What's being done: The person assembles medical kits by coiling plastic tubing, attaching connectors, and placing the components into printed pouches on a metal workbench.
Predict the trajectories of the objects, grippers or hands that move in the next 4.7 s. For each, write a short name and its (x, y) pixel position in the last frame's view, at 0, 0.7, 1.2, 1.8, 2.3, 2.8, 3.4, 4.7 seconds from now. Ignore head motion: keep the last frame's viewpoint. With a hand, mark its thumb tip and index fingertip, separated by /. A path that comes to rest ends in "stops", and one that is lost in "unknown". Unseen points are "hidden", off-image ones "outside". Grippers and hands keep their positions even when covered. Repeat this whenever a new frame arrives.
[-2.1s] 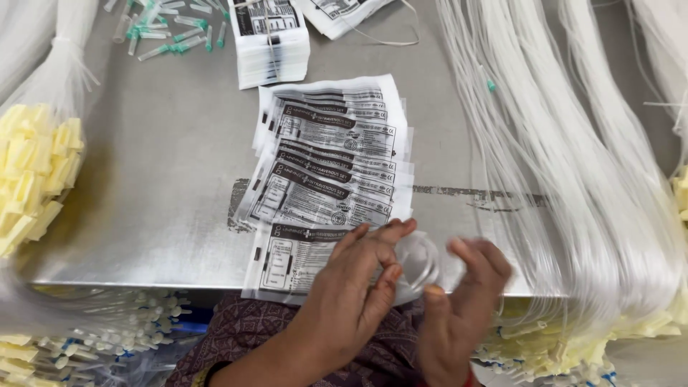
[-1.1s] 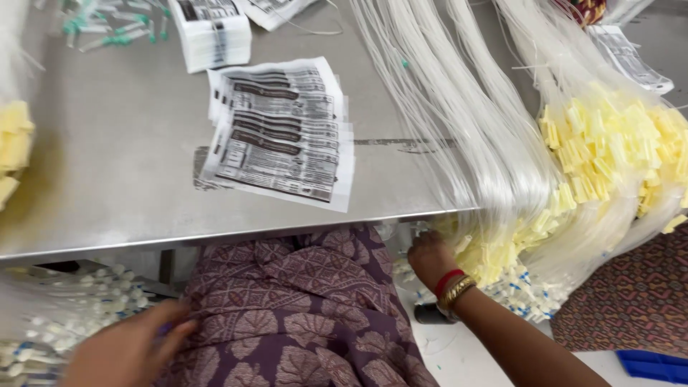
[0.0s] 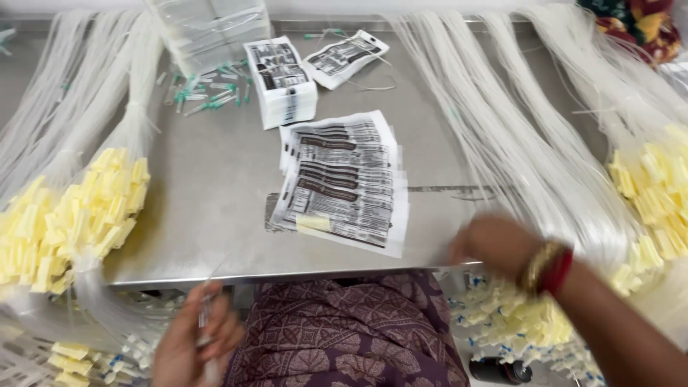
printed plastic pouch: (339, 216) (339, 216) (339, 216) (339, 216) (339, 216) (339, 216) (352, 198) (364, 212)
clear IV tubing set: (314, 224) (344, 274) (375, 269) (367, 318) (393, 285) (452, 251) (490, 191) (439, 206)
right hand: (447, 263)/(458, 276) (397, 304)/(396, 304) (391, 265)/(394, 271) (403, 304)/(405, 293) (416, 236)/(388, 220) (457, 227)/(445, 223) (502, 172)/(496, 164) (432, 207)/(438, 177)

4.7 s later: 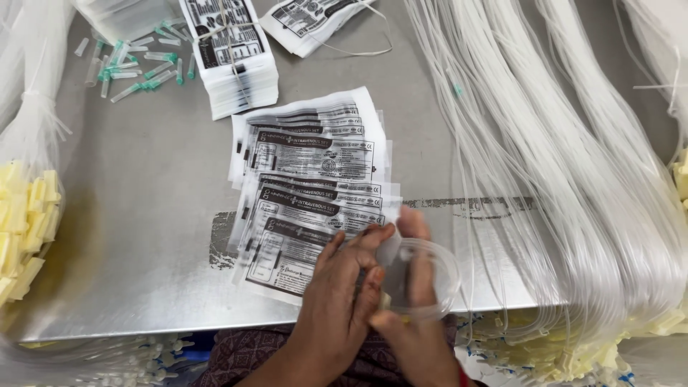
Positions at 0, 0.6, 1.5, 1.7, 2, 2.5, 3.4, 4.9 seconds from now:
printed plastic pouch: (314, 267) (310, 328) hidden hidden hidden hidden hidden hidden
clear IV tubing set: (409, 279) (323, 338) hidden hidden hidden hidden hidden hidden
clear IV tubing set: hidden hidden hidden hidden outside (298, 348) (132, 281) (265, 379)
left hand: (378, 272)/(376, 271) (379, 351)/(373, 342) outside outside outside outside outside outside
right hand: (394, 294)/(414, 222) (375, 383)/(382, 353) (462, 373)/(464, 368) outside/(487, 381) outside (308, 366)/(307, 336) outside/(288, 367) (334, 327)/(331, 322)

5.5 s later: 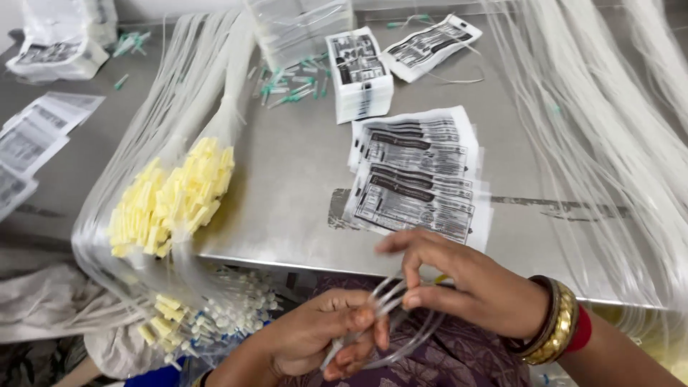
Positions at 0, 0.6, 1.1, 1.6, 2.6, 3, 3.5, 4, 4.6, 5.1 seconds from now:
printed plastic pouch: (415, 210) (415, 210) (415, 210) (415, 210) (415, 210) (394, 192) (394, 193) (396, 192) (403, 203) (399, 211)
clear IV tubing set: (396, 317) (398, 294) (419, 279) (555, 198) (536, 198) (562, 199) (561, 195) (530, 194) (512, 201) (493, 203)
left hand: (371, 305)/(375, 338) (409, 309)/(425, 290) (429, 294)/(448, 282) (447, 235)/(436, 238) (483, 200)/(468, 218) (470, 227)/(450, 211) (461, 223)/(448, 217) (449, 210)/(452, 204) (464, 208)/(460, 212) (459, 204)/(457, 212)
right hand: (409, 300)/(418, 287) (410, 245)/(389, 227) (416, 264)/(394, 262) (557, 184)/(543, 180) (520, 188)/(517, 179) (570, 176)/(563, 169) (572, 175)/(565, 169) (536, 175)/(533, 169) (504, 183)/(490, 178) (510, 220)/(552, 159)

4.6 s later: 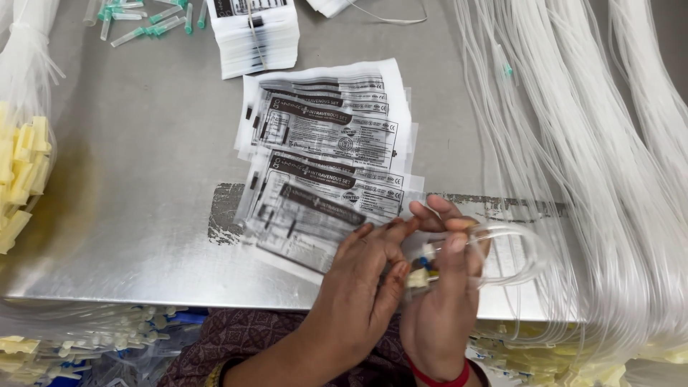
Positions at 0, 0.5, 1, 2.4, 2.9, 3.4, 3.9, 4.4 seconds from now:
printed plastic pouch: (328, 239) (319, 257) (329, 307) hidden hidden hidden hidden hidden
clear IV tubing set: (468, 260) (441, 288) (363, 328) hidden hidden hidden hidden hidden
clear IV tubing set: hidden hidden hidden outside (274, 322) (220, 382) (259, 346) outside
left hand: (404, 264)/(400, 263) (395, 274)/(393, 277) (403, 332)/(402, 325) outside (132, 339)/(159, 347) outside/(199, 374) outside (231, 384)/outside
right hand: (460, 236)/(443, 218) (463, 340)/(531, 222) (426, 346)/(442, 325) outside/(412, 386) outside outside/(325, 375) (364, 275)/(356, 283) outside

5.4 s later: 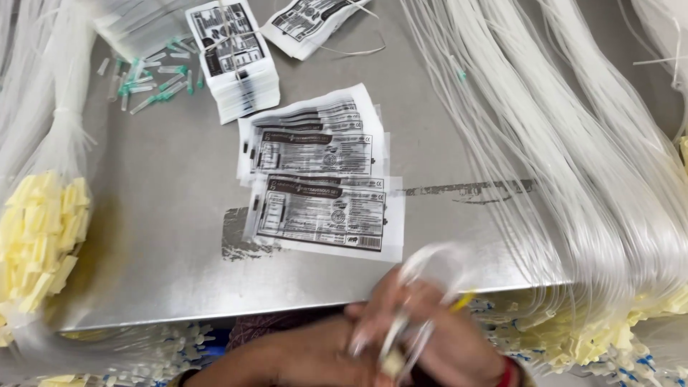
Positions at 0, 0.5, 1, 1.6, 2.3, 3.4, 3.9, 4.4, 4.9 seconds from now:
printed plastic pouch: (326, 219) (322, 206) (324, 211) (325, 225) (329, 268) hidden hidden hidden hidden
clear IV tubing set: (419, 312) (500, 211) (462, 209) (438, 236) (394, 264) hidden hidden hidden hidden
clear IV tubing set: hidden hidden hidden hidden hidden hidden (370, 374) (251, 279) (171, 321)
left hand: (392, 382)/(402, 376) (400, 233)/(378, 224) (380, 223)/(377, 221) (394, 230)/(386, 229) (398, 266)/(395, 263) unknown
right hand: (412, 293)/(385, 312) (522, 191)/(504, 183) (477, 184)/(462, 179) (441, 214)/(421, 205) (425, 277)/(437, 232) (484, 323)/(487, 319) (385, 377)/(372, 343) (408, 321)/(416, 324) (389, 316)/(390, 319)

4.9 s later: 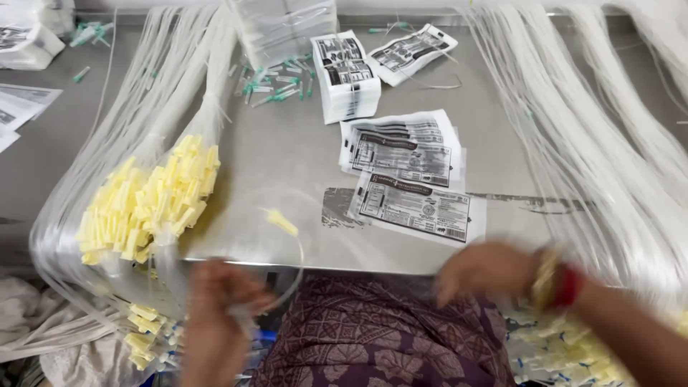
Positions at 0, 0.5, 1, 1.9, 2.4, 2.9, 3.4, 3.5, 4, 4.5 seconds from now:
printed plastic pouch: (417, 209) (417, 209) (417, 209) (417, 209) (407, 194) (407, 199) (400, 198) (399, 197) (407, 195) (415, 200)
clear IV tubing set: (282, 253) (340, 281) (361, 272) (453, 285) (567, 194) (560, 197) (538, 209) (549, 204) (540, 203) (539, 205)
left hand: (234, 267)/(264, 280) (284, 273)/(310, 280) (357, 290)/(366, 315) (448, 326)/(459, 323) (476, 212)/(463, 196) (468, 219)/(457, 208) (467, 222)/(455, 209) (461, 214)/(454, 205) (463, 204)/(459, 205) (470, 212)/(467, 206)
right hand: (455, 279)/(451, 287) (399, 297)/(398, 303) (405, 289)/(408, 291) (479, 283)/(426, 243) (580, 175)/(576, 167) (572, 179)/(569, 170) (573, 186)/(568, 180) (575, 182)/(569, 175) (554, 180)/(545, 172) (545, 180)/(538, 174)

